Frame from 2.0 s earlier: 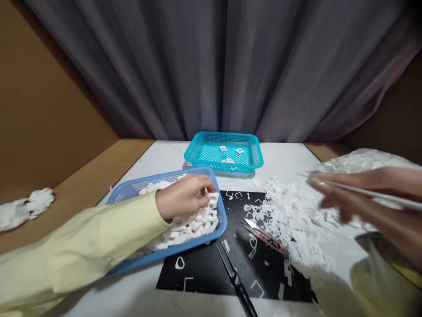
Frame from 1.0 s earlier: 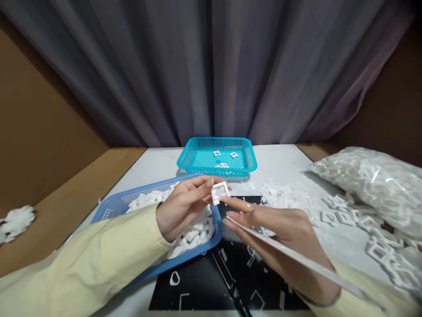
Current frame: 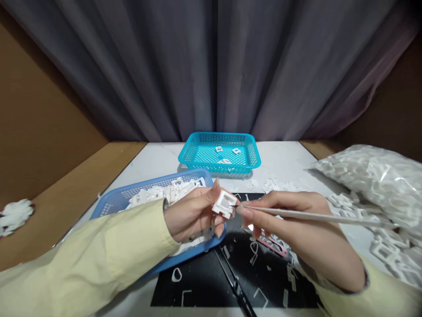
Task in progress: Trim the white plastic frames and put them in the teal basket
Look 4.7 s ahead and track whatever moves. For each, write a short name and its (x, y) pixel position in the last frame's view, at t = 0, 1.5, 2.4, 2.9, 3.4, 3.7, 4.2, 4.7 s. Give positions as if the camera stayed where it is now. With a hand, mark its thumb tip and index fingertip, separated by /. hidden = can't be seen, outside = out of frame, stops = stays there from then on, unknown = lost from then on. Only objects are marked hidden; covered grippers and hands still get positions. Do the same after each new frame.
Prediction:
white plastic frame: (225, 203) (229, 200) (227, 203) (227, 205) (219, 186) (222, 191) (227, 199) hidden
long white-handled craft knife: (313, 217) (285, 253) (287, 251) (316, 235) (332, 244) (317, 212) (298, 200) (314, 240)
left hand: (224, 181)/(241, 205) (231, 184)/(240, 205) (236, 186)/(245, 198) (235, 191)/(236, 198) (217, 169)/(223, 172) (228, 189)/(226, 183) (231, 195)/(226, 196) (240, 205)/(230, 208)
right hand: (247, 212)/(244, 217) (252, 212)/(240, 203) (255, 207)/(249, 204) (255, 211)/(253, 221) (271, 235)/(268, 241) (269, 214)/(264, 216) (248, 203)/(255, 220) (249, 219)/(245, 230)

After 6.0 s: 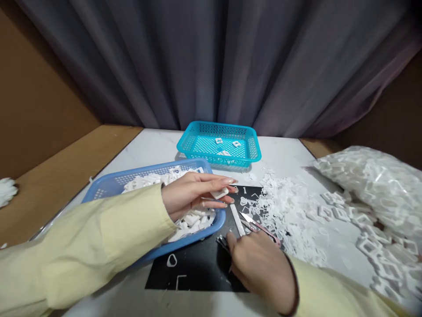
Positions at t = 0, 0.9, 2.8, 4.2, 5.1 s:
white plastic frame: (220, 192) (223, 195) (225, 204) (230, 198) (230, 199)
black-handled scissors: (226, 247) (247, 201) (246, 206) (254, 200) (258, 200)
left hand: (230, 182)/(236, 183) (230, 185)/(237, 190) (234, 183)/(243, 202) (235, 204)/(241, 194) (236, 205)/(245, 194)
right hand: (237, 254)/(233, 252) (265, 213)/(254, 198) (273, 214)/(255, 208) (272, 217)/(254, 202) (271, 216)/(256, 197)

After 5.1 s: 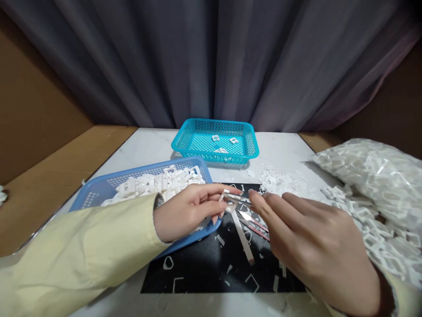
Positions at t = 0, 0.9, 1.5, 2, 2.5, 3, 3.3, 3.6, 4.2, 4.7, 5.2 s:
white plastic frame: (225, 198) (240, 230) (227, 198) (226, 197) (225, 199) (225, 200) (225, 201) (227, 200) (230, 200) (226, 196) (224, 201)
black-handled scissors: (248, 200) (262, 171) (247, 198) (248, 198) (248, 201) (248, 202) (246, 199) (245, 198) (241, 199) (253, 198) (244, 201)
left hand: (230, 204)/(241, 192) (238, 225)/(236, 190) (233, 203)/(234, 180) (232, 202)/(235, 182) (231, 204)/(236, 186) (232, 205)/(237, 188) (230, 204)/(236, 187) (230, 205)/(238, 187) (226, 204)/(239, 185) (223, 195)/(234, 179) (226, 198)/(233, 196)
right hand: (266, 215)/(251, 195) (273, 190)/(264, 175) (268, 213)/(253, 204) (268, 216)/(251, 201) (270, 216)/(252, 207) (270, 213)/(253, 208) (270, 214)/(251, 209) (267, 212)/(249, 207) (263, 215)/(249, 208) (278, 214)/(260, 208) (267, 213)/(253, 209)

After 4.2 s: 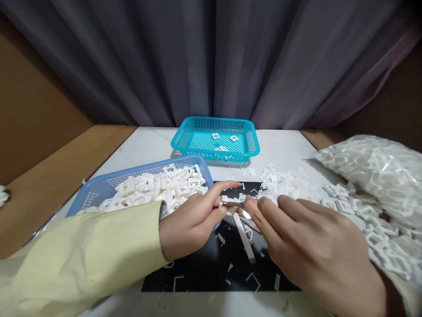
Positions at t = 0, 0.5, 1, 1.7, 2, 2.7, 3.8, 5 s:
white plastic frame: (231, 201) (227, 196) (225, 202) (224, 203) (226, 201) (224, 196) (222, 203) (222, 206)
black-handled scissors: (244, 204) (255, 203) (247, 205) (245, 209) (254, 206) (249, 236) (219, 308) (219, 308)
left hand: (227, 204)/(240, 185) (224, 195)/(235, 179) (227, 199)/(235, 196) (229, 204)/(234, 200) (226, 202)/(233, 196) (234, 199)/(235, 190) (230, 193)/(239, 192) (229, 193)/(234, 202)
right hand: (266, 216)/(251, 208) (281, 216)/(263, 209) (269, 214)/(255, 210) (273, 221)/(255, 215) (279, 207)/(270, 206) (269, 238)/(262, 241) (235, 219)/(233, 219) (238, 220)/(237, 222)

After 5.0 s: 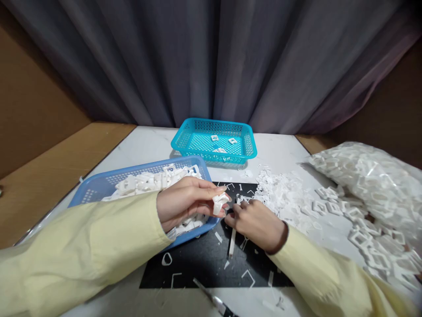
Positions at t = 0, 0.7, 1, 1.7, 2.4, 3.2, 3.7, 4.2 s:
long white-handled craft knife: (233, 233) (249, 179) (261, 189) (294, 225) (269, 240) (298, 204) (291, 226) (271, 234)
left hand: (228, 191)/(232, 200) (229, 191)/(229, 195) (227, 186)/(225, 192) (226, 187)/(219, 199) (228, 189)/(222, 199) stops
right hand: (234, 219)/(233, 221) (239, 193)/(238, 189) (243, 196)/(247, 198) (246, 210)/(257, 224) (246, 211)/(243, 225) (253, 200)/(276, 212) (250, 209)/(260, 222) (249, 213)/(246, 224)

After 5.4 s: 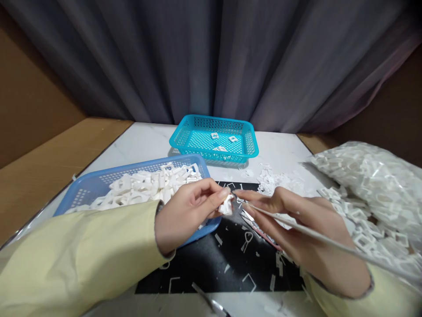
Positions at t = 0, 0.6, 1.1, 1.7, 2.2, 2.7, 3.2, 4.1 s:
long white-handled craft knife: (316, 236) (271, 260) (251, 265) (319, 234) (269, 260) (252, 260) (252, 261) (317, 240)
right hand: (255, 214)/(270, 228) (245, 222)/(240, 229) (240, 218)/(230, 212) (253, 214)/(270, 227) (244, 223)/(238, 231) (244, 225)/(227, 213) (240, 216)/(231, 213) (254, 214)/(270, 229)

